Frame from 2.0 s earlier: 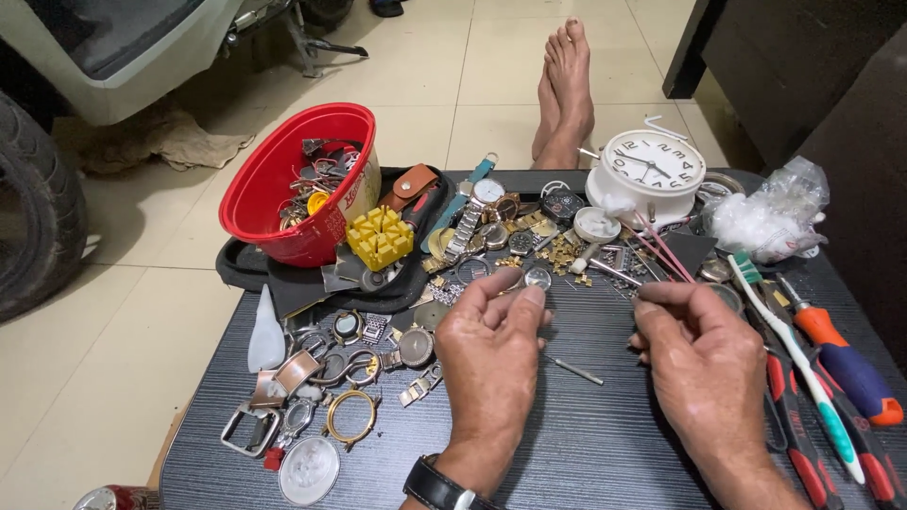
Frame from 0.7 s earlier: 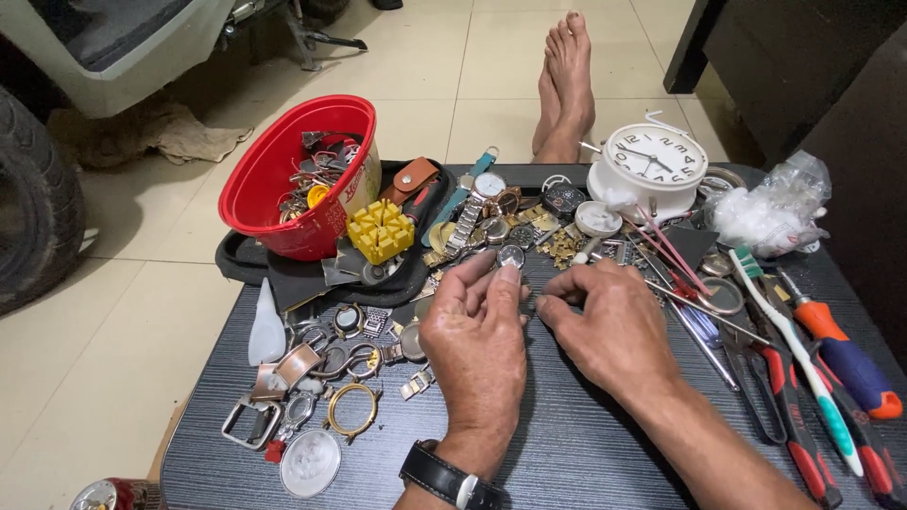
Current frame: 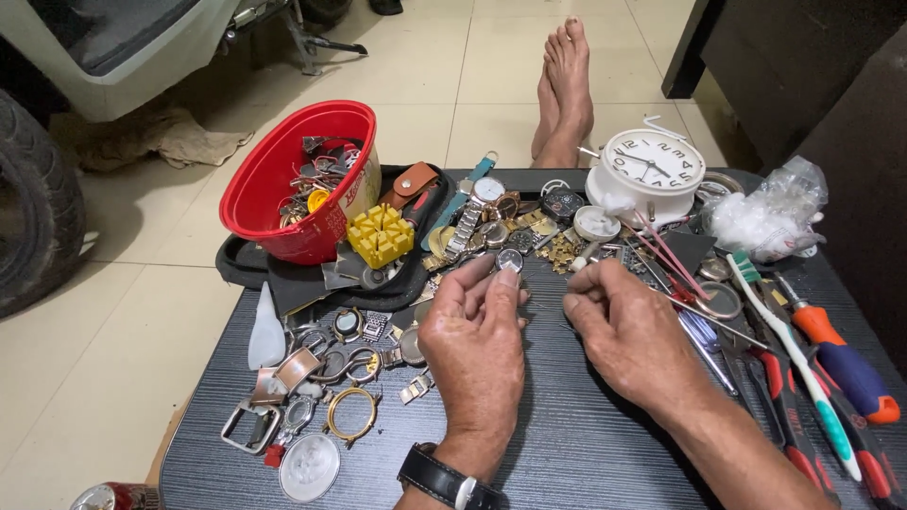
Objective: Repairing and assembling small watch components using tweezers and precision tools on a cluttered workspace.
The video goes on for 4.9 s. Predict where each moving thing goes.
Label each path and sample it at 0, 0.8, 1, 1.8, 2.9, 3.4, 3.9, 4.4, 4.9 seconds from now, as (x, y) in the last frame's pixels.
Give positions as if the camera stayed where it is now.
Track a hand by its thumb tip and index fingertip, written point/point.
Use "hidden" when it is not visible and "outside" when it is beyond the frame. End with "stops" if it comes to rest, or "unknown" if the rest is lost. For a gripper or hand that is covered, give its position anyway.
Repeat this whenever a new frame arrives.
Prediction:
right hand: (569, 306)/(571, 298) (568, 300)/(570, 307) (557, 319)/(568, 319) (548, 313)/(557, 319) (568, 287)/(567, 296) (571, 311)/(566, 307) (553, 345)/(553, 340) (554, 343)/(553, 348) (554, 340)/(559, 343)

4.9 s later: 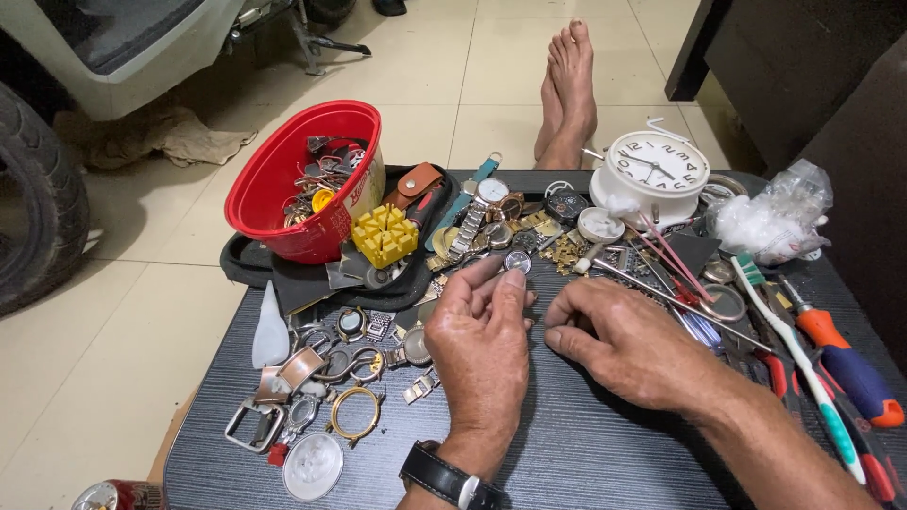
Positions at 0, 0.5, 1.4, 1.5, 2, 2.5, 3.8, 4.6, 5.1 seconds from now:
small wristwatch with dark metal band: (517, 262) (527, 265) (554, 271) (555, 272) (560, 271) (565, 273) (472, 286) (453, 278) (452, 280)
left hand: (522, 284)/(503, 261) (529, 287)/(506, 250) (548, 287)/(544, 266) (549, 288)/(545, 265) (553, 289)/(548, 266) (559, 292)/(550, 269) (468, 309)/(455, 283) (447, 299)/(436, 282) (446, 301)/(435, 283)
right hand: (556, 340)/(561, 343) (573, 358)/(566, 347) (590, 304)/(599, 285) (590, 303)/(598, 285) (589, 302)/(596, 284) (583, 302)/(592, 284) (515, 307)/(529, 281) (500, 316)/(501, 303) (501, 320)/(498, 320)

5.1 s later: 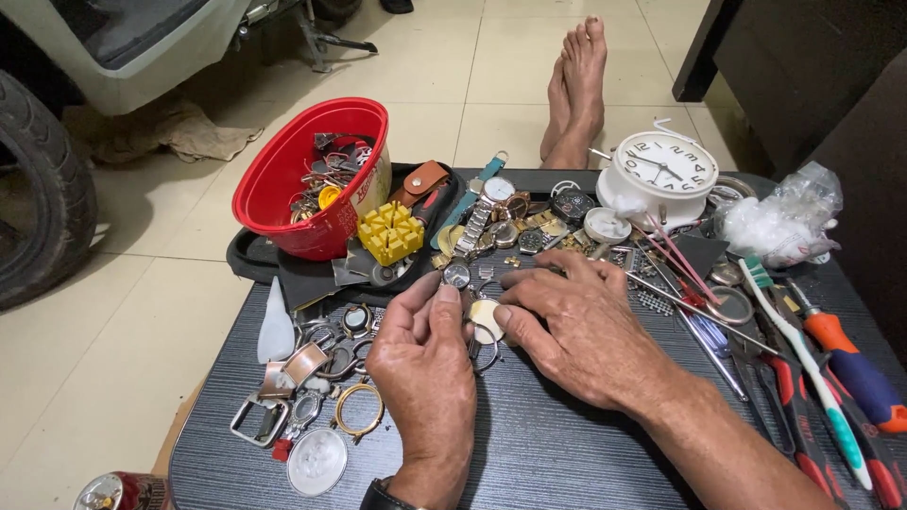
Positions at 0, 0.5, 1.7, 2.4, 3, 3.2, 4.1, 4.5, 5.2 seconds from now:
small wristwatch with dark metal band: (456, 276) (457, 274) (464, 275) (471, 269) (472, 272) (473, 272) (541, 290) (559, 306) (555, 312)
gold watch with pale round case: hidden hidden (544, 294) (544, 294) (541, 269) stops
left hand: (451, 298)/(439, 279) (452, 295)/(441, 280) (461, 298)/(448, 275) (468, 294)/(451, 269) (469, 297)/(454, 270) (470, 295)/(453, 271) (533, 319)/(525, 285) (546, 337)/(549, 300) (535, 334)/(525, 291)
right hand: (505, 317)/(502, 317) (497, 299)/(490, 254) (513, 367)/(511, 335) (581, 313)/(580, 282) (556, 280)/(554, 270) (540, 317)/(525, 300) (580, 318)/(580, 270) (574, 320)/(563, 281) (554, 340)/(554, 287)

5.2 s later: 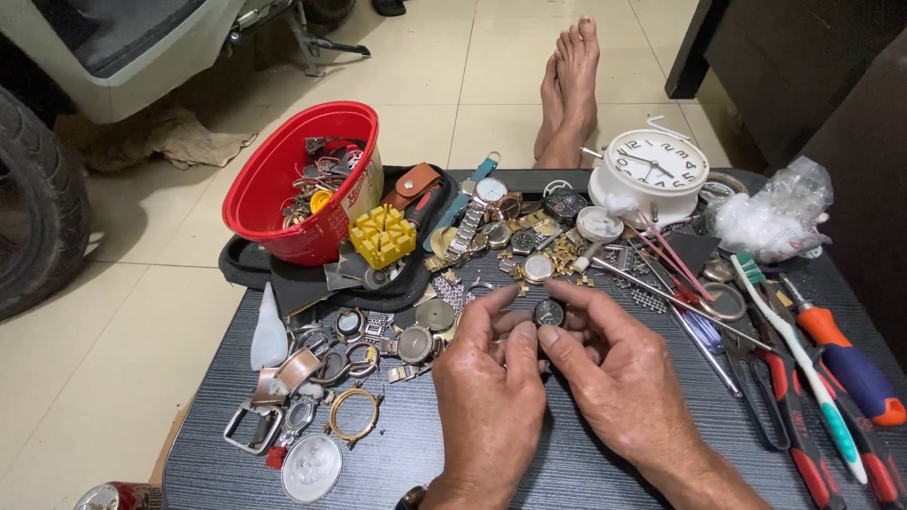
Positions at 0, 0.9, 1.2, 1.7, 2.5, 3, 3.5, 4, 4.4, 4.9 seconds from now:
small wristwatch with dark metal band: (548, 315) (568, 315) (563, 313) (548, 322) (553, 323) hidden hidden hidden hidden hidden
small silver band clasp: hidden hidden hidden hidden hidden hidden (500, 273) (498, 275) (472, 293) hidden
left hand: (529, 337)/(518, 294) (544, 340)/(548, 333) (537, 330)/(544, 336) (552, 336)/(549, 332) (549, 342)/(549, 339) (547, 342)/(546, 338) (546, 350)/(550, 338) (547, 349)/(549, 341) (558, 356)/(557, 348) (549, 364)/(555, 361)
right hand: (548, 342)/(547, 289) (575, 342)/(571, 294) (562, 343)/(564, 293) (574, 341)/(545, 304) (517, 272)/(522, 273) (519, 244)/(525, 245) (515, 288)/(512, 252) (516, 289)/(505, 258) (487, 305)/(478, 296) (463, 290)/(447, 266)

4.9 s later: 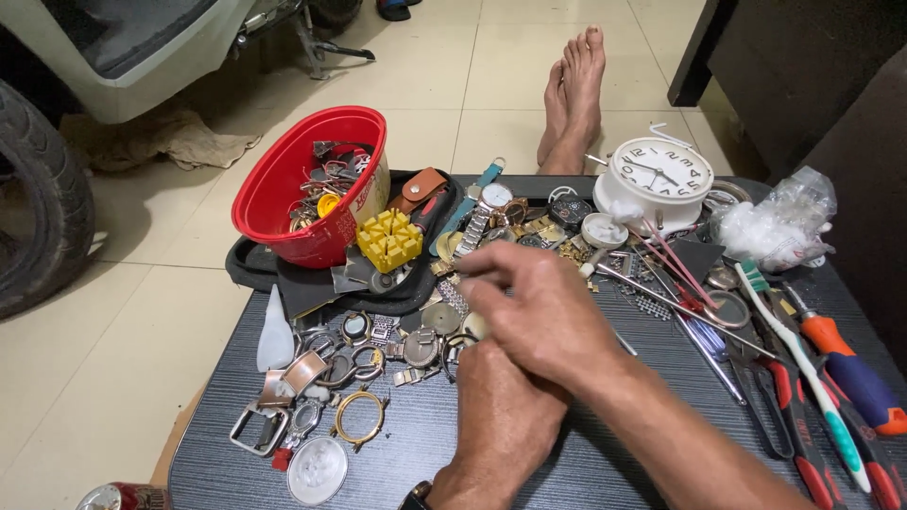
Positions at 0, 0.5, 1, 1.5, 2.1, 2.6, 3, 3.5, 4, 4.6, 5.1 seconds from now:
small wristwatch with dark metal band: hidden (531, 299) (503, 286) (485, 284) (479, 281) (486, 284) (537, 283) (583, 308) (581, 311) (567, 318) (576, 331)
small precision screwdriver: (622, 341) (610, 330) (576, 320) (564, 321) (564, 313) (564, 306) (565, 299) hidden hidden hidden (598, 360)
left hand: (554, 369)/(560, 366) (536, 324)/(528, 315) (510, 313)/(499, 302) (493, 309)/(485, 298) (487, 304)/(477, 295) (493, 307)/(485, 298) (544, 315)/(539, 301) (586, 337)/(583, 323) (554, 340)/(554, 296) (560, 344)/(558, 291) (559, 346)/(562, 334)
right hand: (469, 295)/(453, 271) (611, 347)/(621, 329) (590, 332)/(596, 341) (578, 332)/(585, 338) (546, 307)/(552, 309) (521, 325)/(518, 324) (573, 325)/(558, 300) (601, 345)/(572, 321) (589, 333)/(591, 301) (577, 344)/(568, 346) (627, 326)/(626, 326)

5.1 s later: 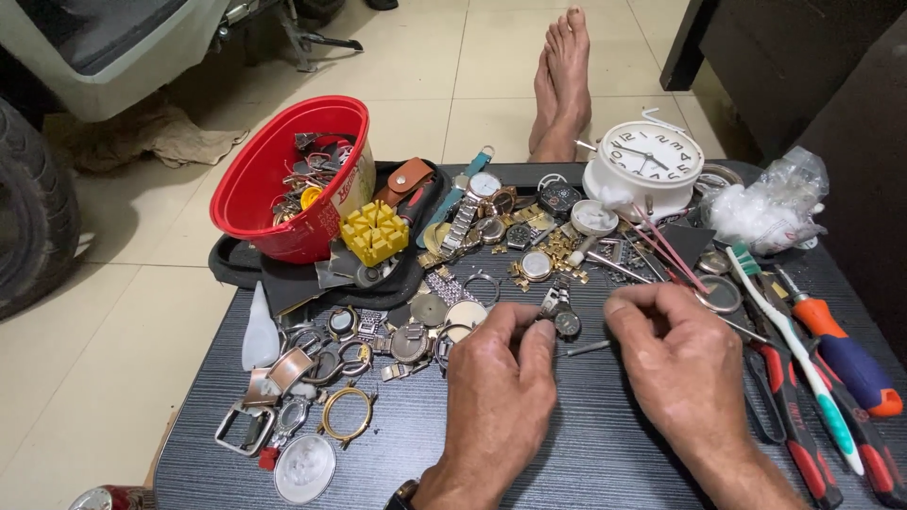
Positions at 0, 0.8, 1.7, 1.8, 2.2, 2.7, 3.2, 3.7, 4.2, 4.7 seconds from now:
small wristwatch with dark metal band: (564, 320) (557, 311) (562, 319) (562, 320) (563, 321) (565, 309) (567, 305) (568, 308) (580, 306) (563, 314)
cream round watch dial: (465, 320) (465, 320) (484, 317) (487, 317) (479, 329) stops
left hand: (547, 335)/(550, 323) (536, 326)/(540, 313) (499, 305)/(495, 281) (502, 315)/(480, 284) (459, 320)/(451, 314) (493, 308)/(468, 287) (508, 336)/(466, 288) (504, 339)/(500, 297) (473, 335)/(469, 297) (558, 333)/(556, 287)
right hand: (616, 313)/(615, 313) (574, 334)/(582, 308) (564, 337)/(584, 317) (562, 337)/(585, 317) (563, 338)/(584, 318) (570, 335)/(586, 312) (573, 332)/(587, 314) (570, 333)/(587, 312) (588, 321)/(584, 296) (581, 332)/(576, 284)

